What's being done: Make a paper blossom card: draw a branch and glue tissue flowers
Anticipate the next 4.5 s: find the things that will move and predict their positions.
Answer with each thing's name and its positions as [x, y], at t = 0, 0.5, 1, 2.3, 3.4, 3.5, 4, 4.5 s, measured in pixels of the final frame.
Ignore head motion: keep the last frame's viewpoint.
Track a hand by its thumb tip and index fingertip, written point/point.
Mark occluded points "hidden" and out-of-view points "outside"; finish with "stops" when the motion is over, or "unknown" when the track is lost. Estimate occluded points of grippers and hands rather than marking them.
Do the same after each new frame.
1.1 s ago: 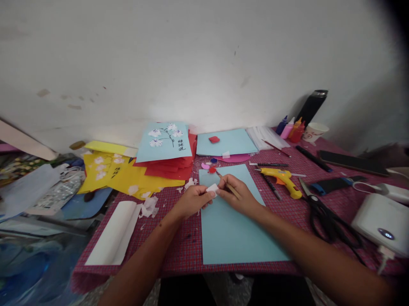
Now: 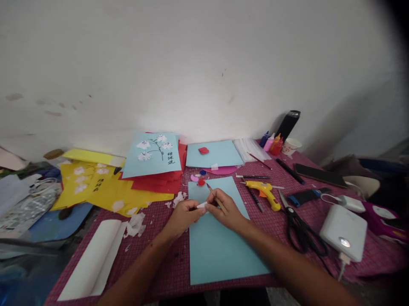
left hand: [206, 209]/[200, 216] [204, 207]/[202, 213] [203, 207]/[202, 211] [204, 208]/[204, 212] [204, 207]/[203, 209] [203, 206]/[203, 208] [202, 205]/[201, 206] [205, 209]/[207, 204]

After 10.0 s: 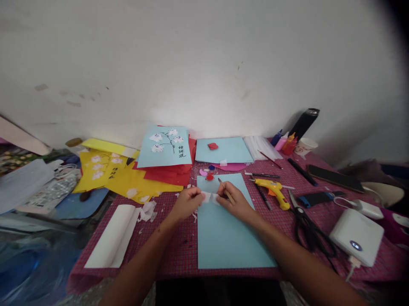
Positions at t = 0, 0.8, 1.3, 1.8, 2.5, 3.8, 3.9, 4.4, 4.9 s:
small white tissue piece: [215, 198] [217, 195] [211, 197] [206, 193] [207, 194] [210, 196] stops
left hand: [205, 195]/[202, 201] [204, 200]/[207, 191] [213, 198]/[209, 199] [208, 192]/[207, 191] [209, 195]/[209, 190] [212, 195]/[212, 194] stops
right hand: [218, 198]/[221, 195] [220, 195]/[224, 193] [217, 196]/[220, 195] [227, 188]/[220, 192] [223, 189]/[220, 194] [221, 192]/[219, 192] stops

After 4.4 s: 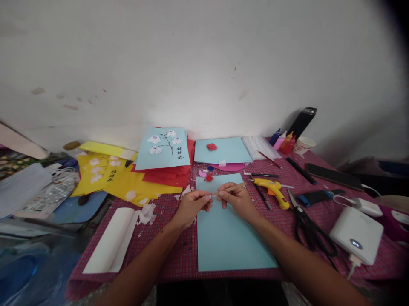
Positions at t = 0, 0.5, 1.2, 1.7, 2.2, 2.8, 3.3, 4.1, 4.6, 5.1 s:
thin wooden paintbrush: [228, 190] [227, 190] [232, 184] [233, 183] [233, 184] [227, 194] [229, 193] [238, 189] [229, 194] [229, 192]
small white tissue piece: [211, 196] [210, 197] [201, 190] hidden hidden hidden hidden hidden hidden hidden
small white tissue piece: [204, 205] [204, 205] [204, 205] [204, 205] [204, 205] [208, 199] [211, 197] [208, 195] stops
left hand: [211, 197]/[212, 196] [211, 198]/[211, 197] [201, 190]/[202, 190] [190, 192]/[196, 189] [201, 207]/[202, 203] [205, 201]/[207, 202] [212, 205]/[211, 190] [209, 195]/[208, 194] stops
right hand: [219, 192]/[220, 193] [219, 195]/[218, 196] [225, 184]/[225, 190] [227, 182]/[228, 189] [227, 182]/[228, 187] [215, 199]/[217, 197] [217, 199]/[220, 196] [232, 184]/[223, 180] [222, 190]/[221, 196] [223, 187]/[222, 193]

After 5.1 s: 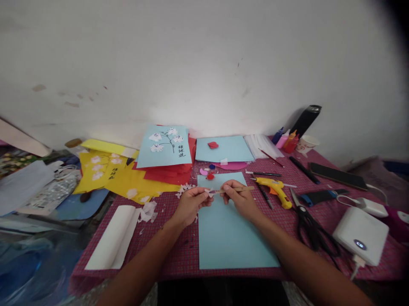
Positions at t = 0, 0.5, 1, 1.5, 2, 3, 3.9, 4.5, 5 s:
thin wooden paintbrush: [231, 190] [230, 189] [230, 188] [229, 188] [230, 189] [237, 183] [243, 185] [239, 190] [239, 191]
left hand: [210, 193]/[210, 192] [211, 193]/[211, 193] [212, 195]/[212, 195] [212, 195]/[213, 195] [214, 197]/[214, 197] [187, 182]/[189, 180] [163, 185]/[161, 182] [159, 184]/[158, 180] [167, 183]/[168, 183]
right hand: [225, 186]/[224, 192] [221, 192]/[221, 190] [221, 193]/[220, 191] [221, 194]/[219, 191] [220, 191]/[219, 194] [228, 184]/[228, 185] [236, 180]/[230, 176] [231, 185]/[228, 183] [231, 186]/[226, 184]

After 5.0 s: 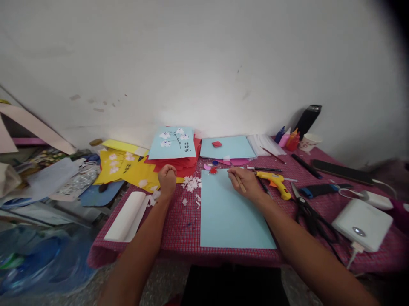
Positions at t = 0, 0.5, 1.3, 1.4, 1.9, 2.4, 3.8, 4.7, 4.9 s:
thin wooden paintbrush: [238, 180] [237, 180] [236, 181] [234, 181] [232, 183] [232, 183] [236, 189] [260, 169] [259, 168]
left hand: [174, 173]/[175, 172] [174, 171]/[177, 169] [179, 169]/[179, 164] [179, 168]/[179, 165] [192, 172]/[194, 174] [209, 192]/[208, 193] [198, 177]/[200, 180] [186, 170]/[187, 168] [185, 170]/[186, 168]
right hand: [231, 176]/[227, 174] [229, 177]/[226, 177] [230, 181]/[230, 181] [229, 182]/[229, 182] [227, 184]/[226, 184] [227, 184]/[226, 184] [232, 186]/[223, 184] [255, 176]/[258, 182] [262, 175]/[267, 182]

